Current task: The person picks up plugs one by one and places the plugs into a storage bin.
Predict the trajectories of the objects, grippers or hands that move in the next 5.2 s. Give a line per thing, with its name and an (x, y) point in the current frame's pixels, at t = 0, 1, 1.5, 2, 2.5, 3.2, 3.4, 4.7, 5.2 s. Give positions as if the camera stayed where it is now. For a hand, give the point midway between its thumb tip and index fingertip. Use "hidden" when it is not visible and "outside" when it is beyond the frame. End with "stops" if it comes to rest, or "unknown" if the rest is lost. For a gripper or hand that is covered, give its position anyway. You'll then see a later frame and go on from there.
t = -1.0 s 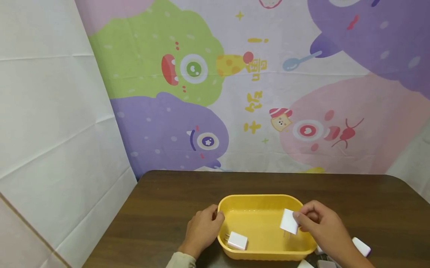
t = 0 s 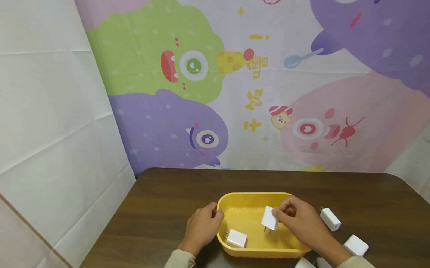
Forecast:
white charger plug: (270, 218) (247, 216) (240, 218) (235, 220) (233, 218) (231, 214) stops
right hand: (271, 207) (248, 206) (240, 210) (235, 211) (233, 211) (239, 217) (241, 219) (281, 226) (310, 227)

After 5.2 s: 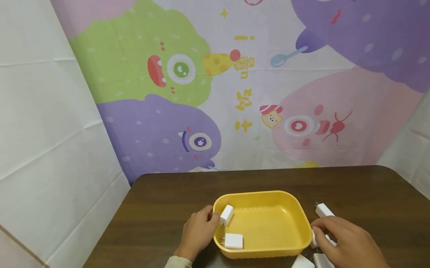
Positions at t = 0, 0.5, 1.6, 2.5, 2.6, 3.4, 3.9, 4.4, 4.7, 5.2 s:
white charger plug: (351, 242) (351, 242) (350, 242) (350, 241) (350, 241) (346, 236) (339, 235) (335, 232) (331, 232) (326, 232)
right hand: (304, 224) (323, 230) (334, 239) (338, 242) (338, 242) (334, 234) (329, 231) (324, 226) (319, 223) (315, 223)

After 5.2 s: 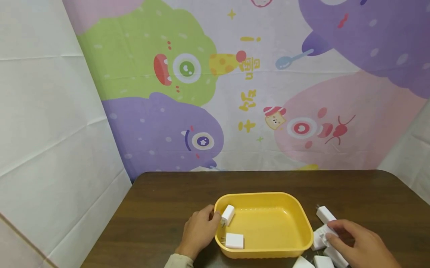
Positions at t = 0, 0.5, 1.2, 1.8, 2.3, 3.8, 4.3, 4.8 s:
white charger plug: (327, 234) (321, 233) (314, 229) (307, 224) (300, 222) (285, 215) (274, 215) (264, 224)
right hand: (316, 225) (312, 223) (306, 221) (299, 215) (293, 214) (277, 207) (268, 207) (258, 217)

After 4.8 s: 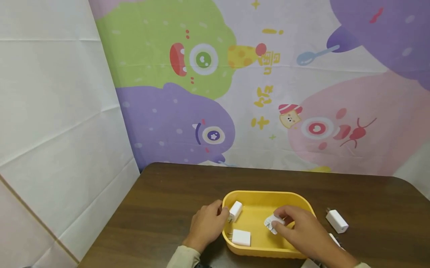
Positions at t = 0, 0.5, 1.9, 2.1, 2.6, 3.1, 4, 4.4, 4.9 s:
white charger plug: (274, 223) (269, 230) (268, 234) stops
white charger plug: (335, 240) (335, 240) (335, 240) (335, 240) (335, 240) (335, 240) (359, 258) (359, 259) (358, 255)
right hand: (268, 216) (261, 224) (293, 214) (305, 213) (323, 219) (326, 234) (329, 252) (330, 252) (330, 248)

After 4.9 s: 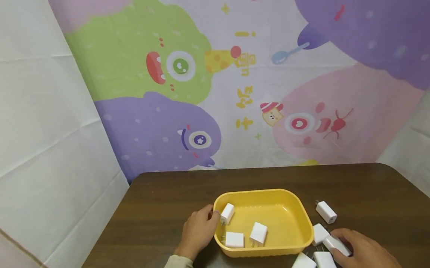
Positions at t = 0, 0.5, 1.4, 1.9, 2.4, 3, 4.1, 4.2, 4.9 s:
white charger plug: (337, 246) (335, 240) (327, 225) (323, 220) (319, 218) (314, 216) (304, 211) (303, 211) (296, 209)
right hand: (321, 240) (320, 232) (315, 217) (313, 213) (309, 210) (303, 209) (294, 205) (293, 205) (286, 203)

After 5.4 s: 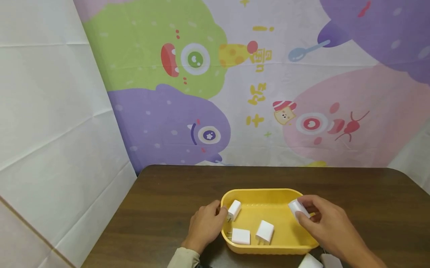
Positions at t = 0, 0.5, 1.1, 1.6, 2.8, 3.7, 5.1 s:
white charger plug: (299, 210) (292, 211) (287, 213) (282, 216) (283, 226) stops
right hand: (290, 202) (283, 204) (278, 205) (273, 208) (274, 210) (299, 209) (331, 248)

